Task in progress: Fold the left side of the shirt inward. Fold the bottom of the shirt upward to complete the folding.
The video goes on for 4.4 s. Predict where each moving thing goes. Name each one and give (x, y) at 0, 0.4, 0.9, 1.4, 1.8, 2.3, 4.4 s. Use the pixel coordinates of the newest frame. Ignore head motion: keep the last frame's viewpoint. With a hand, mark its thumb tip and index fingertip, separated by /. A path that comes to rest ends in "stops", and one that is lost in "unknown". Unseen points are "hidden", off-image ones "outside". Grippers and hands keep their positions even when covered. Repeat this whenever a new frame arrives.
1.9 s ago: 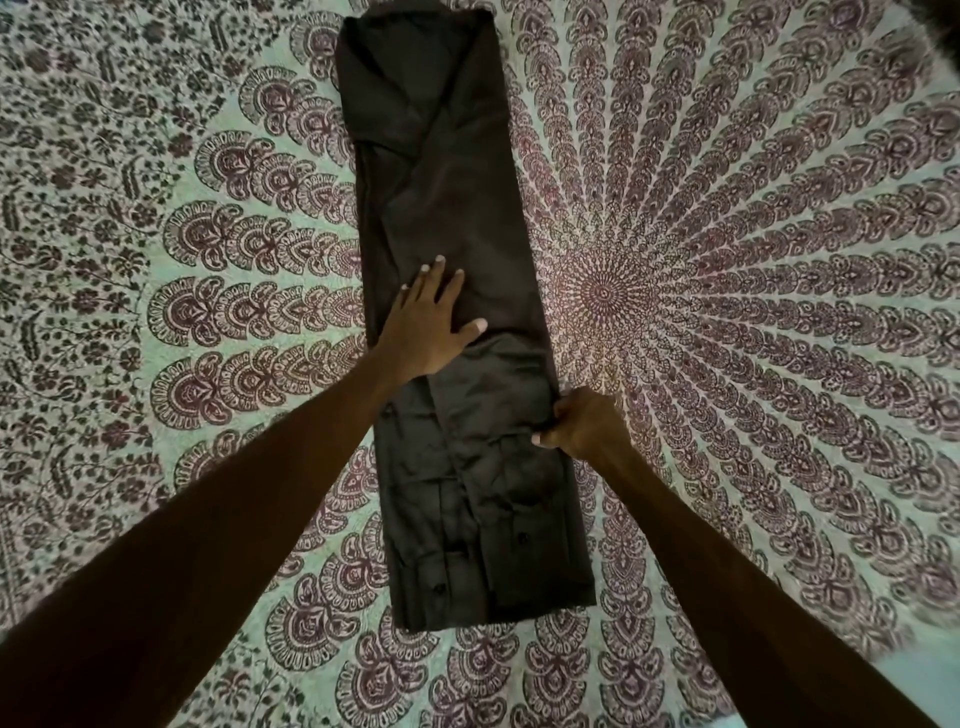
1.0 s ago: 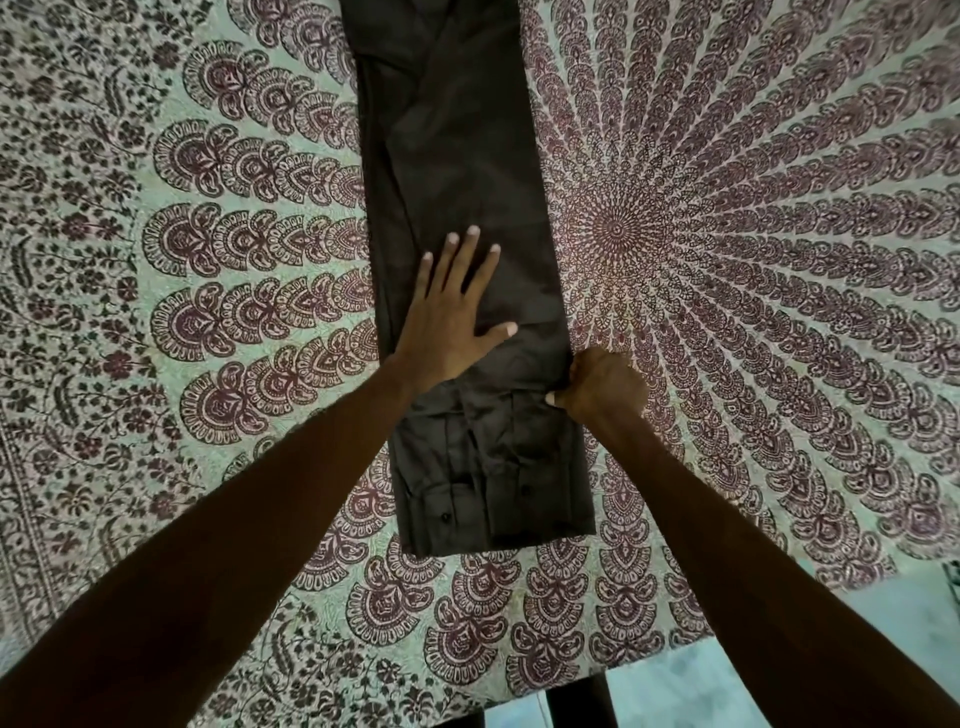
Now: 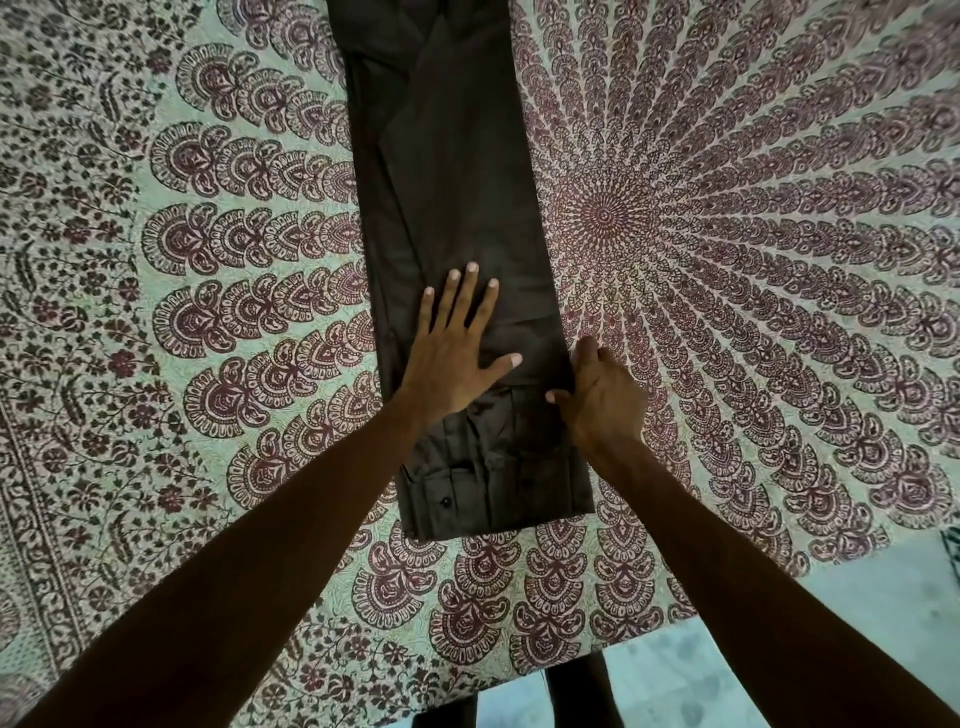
left hand: (517, 357)/(488, 285) (510, 377)/(485, 306) (451, 456)/(462, 409) (461, 275)/(466, 247) (466, 145)/(455, 99) (473, 87)/(454, 38) (394, 403)/(406, 389)
right hand: (547, 393)/(580, 352) (536, 429)/(549, 357) (552, 444)/(540, 421) (496, 347)/(498, 321) (483, 294)/(474, 218) (478, 274)/(472, 202) (564, 384)/(551, 377)

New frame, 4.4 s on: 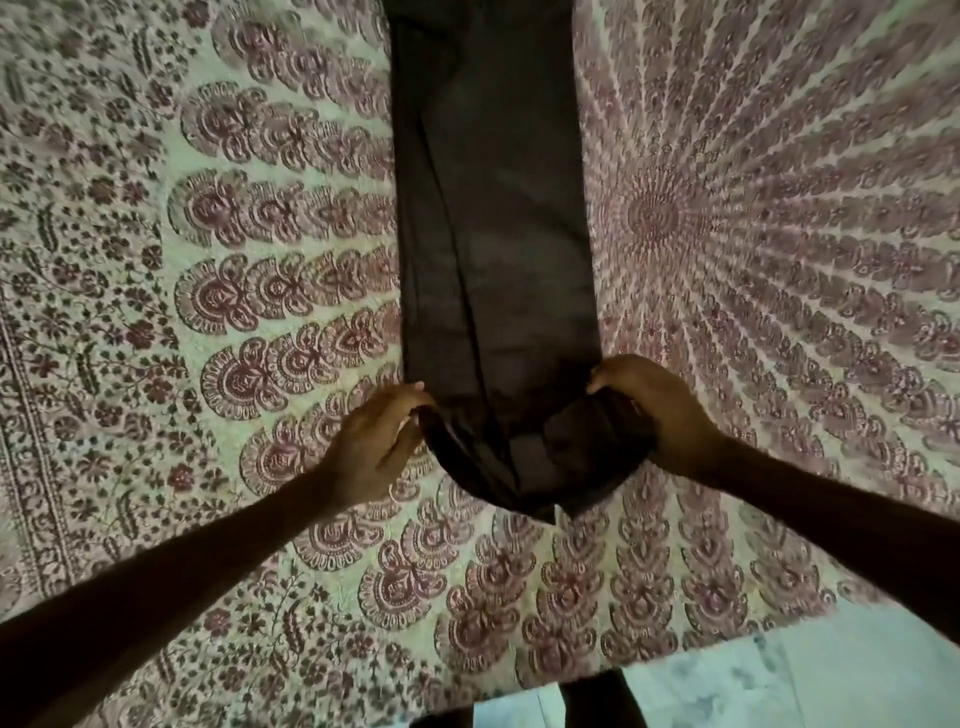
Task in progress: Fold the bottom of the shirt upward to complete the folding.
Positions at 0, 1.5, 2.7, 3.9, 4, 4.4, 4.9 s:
dark brown button-up shirt: (498, 240) (488, 147) (487, 137) outside (482, 3) (480, 12) (477, 12)
left hand: (423, 404)/(435, 391) (388, 147)/(395, 170) (401, 271)/(425, 254) (392, 2)/(379, 22) (397, 13)/(385, 29) (395, 46)/(388, 70) outside/(400, 28)
right hand: (601, 399)/(588, 390) (575, 130)/(574, 152) (586, 251)/(566, 235) outside/(570, 1) (564, 3)/(574, 6) (563, 22)/(569, 33) (550, 4)/(570, 24)

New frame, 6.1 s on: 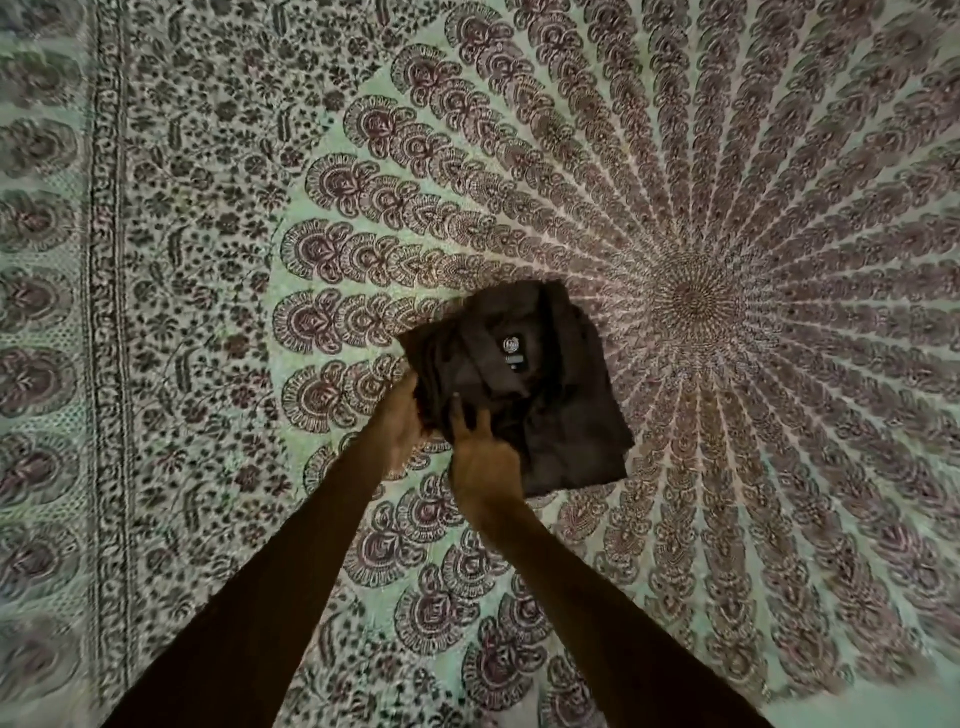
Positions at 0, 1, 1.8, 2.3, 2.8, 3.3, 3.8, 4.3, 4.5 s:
dark brown button-up shirt: (522, 387) (488, 406) (487, 406) (488, 404) (491, 400) (489, 402) (488, 399) stops
left hand: (418, 369)/(451, 381) (411, 392)/(382, 380) (391, 395)/(407, 412) (408, 377)/(405, 381) (405, 373)/(408, 382) (423, 380)/(423, 380) (422, 349)/(441, 360) (411, 360)/(413, 362) (402, 345)/(399, 353)
right hand: (470, 458)/(460, 393) (572, 414)/(580, 417) (564, 425)/(566, 428) (574, 399)/(575, 394) (573, 385)/(570, 378) (565, 370)/(552, 378) (555, 341)/(544, 354) (554, 368)/(547, 365) (572, 358)/(565, 352)

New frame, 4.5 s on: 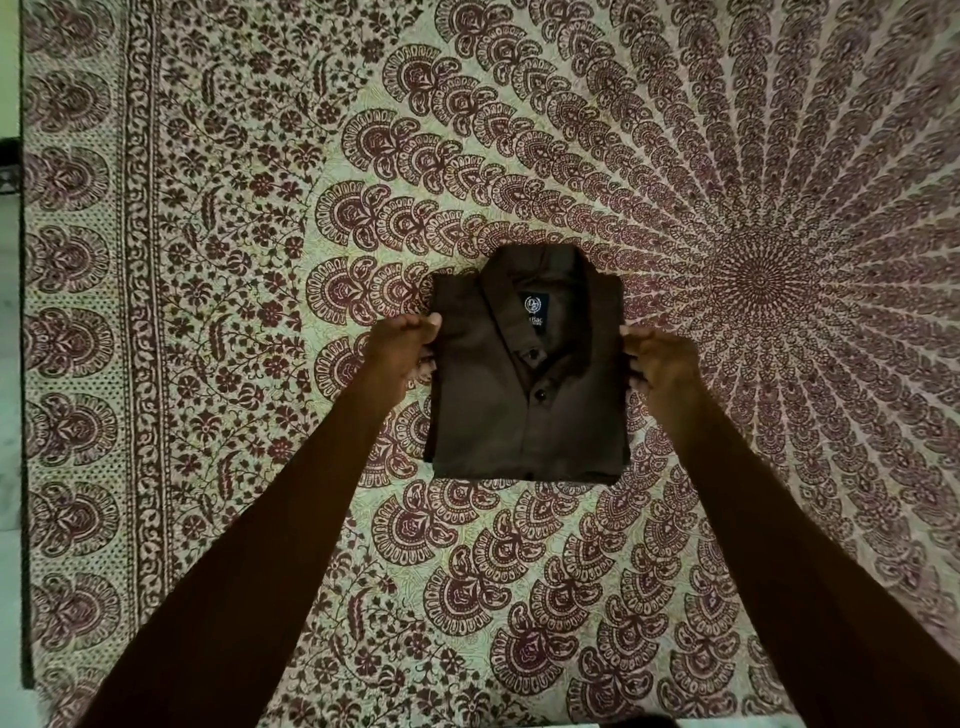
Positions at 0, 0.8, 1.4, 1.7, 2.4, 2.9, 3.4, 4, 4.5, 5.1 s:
left hand: (440, 318)/(437, 326) (446, 412)/(459, 399) (441, 393)/(442, 397) (421, 389)/(430, 402) (433, 426)/(420, 428) (428, 416)/(429, 421) (419, 423)/(424, 431) (431, 462)/(432, 455) (406, 421)/(424, 433) (414, 346)/(423, 363)
right hand: (620, 338)/(613, 331) (607, 394)/(606, 409) (616, 395)/(626, 396) (636, 390)/(629, 404) (621, 445)/(626, 435) (618, 427)/(621, 433) (633, 442)/(627, 455) (616, 458)/(621, 451) (639, 421)/(625, 431) (630, 361)/(626, 372)

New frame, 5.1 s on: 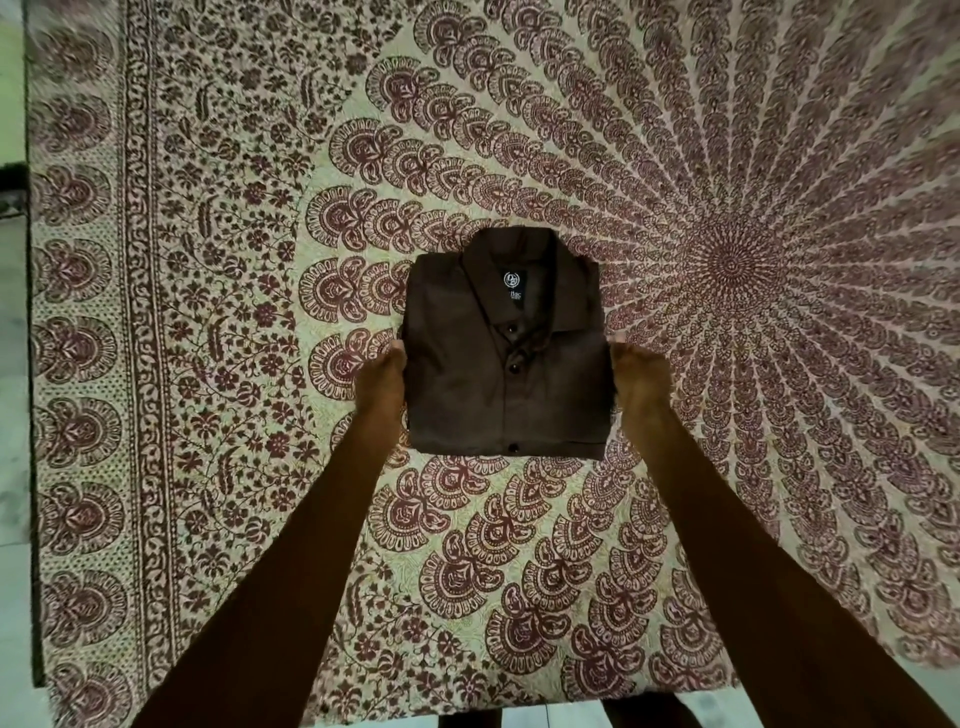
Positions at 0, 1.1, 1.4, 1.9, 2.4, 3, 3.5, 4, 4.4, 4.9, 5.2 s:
left hand: (402, 338)/(412, 355) (414, 275)/(409, 282) (416, 278)/(412, 289) (414, 273)/(413, 291) (416, 275)/(407, 282) (426, 266)/(412, 274) (410, 247)/(407, 242) (410, 276)/(402, 273) (436, 326)/(425, 342) (425, 328)/(410, 338) (429, 323)/(405, 322)
right hand: (609, 346)/(604, 355) (569, 266)/(570, 272) (569, 282)/(583, 281) (590, 276)/(595, 277) (580, 271)/(590, 261) (608, 273)/(603, 264) (594, 261)/(595, 270) (604, 271)/(602, 269) (601, 314)/(604, 315) (599, 313)/(601, 320) (592, 304)/(604, 313)

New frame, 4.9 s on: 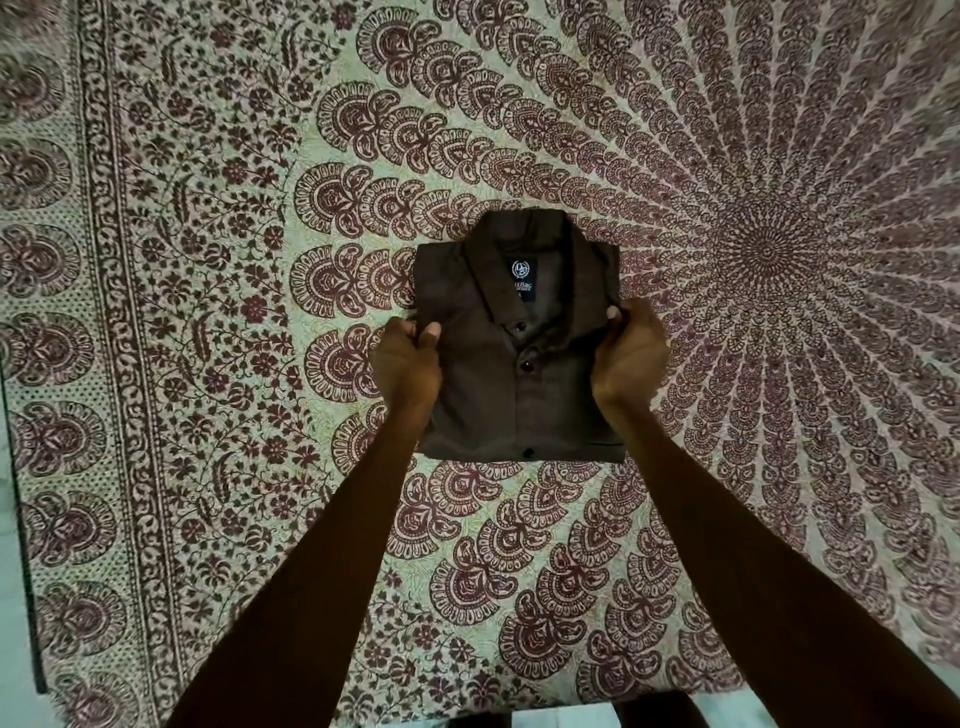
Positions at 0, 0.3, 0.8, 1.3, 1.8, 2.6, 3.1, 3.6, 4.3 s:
dark brown button-up shirt: (519, 345) (518, 343) (521, 345) (521, 345) (521, 348) (246, 673) (95, 684) (81, 687) (121, 648)
left hand: (431, 326)/(415, 335) (435, 321)/(408, 319) (473, 338)/(454, 302) (455, 348)/(410, 324) (456, 311)/(439, 325) (132, 634)/(179, 585) outside/(37, 628) (2, 687)/outside (118, 699)/(94, 637)
right hand: (622, 308)/(623, 314) (615, 299)/(627, 308) (595, 335)/(621, 302) (597, 350)/(633, 330) (593, 328)/(604, 337) (318, 641)/(357, 582) (148, 667)/(189, 629) (166, 674)/(204, 638) (142, 685)/(153, 655)

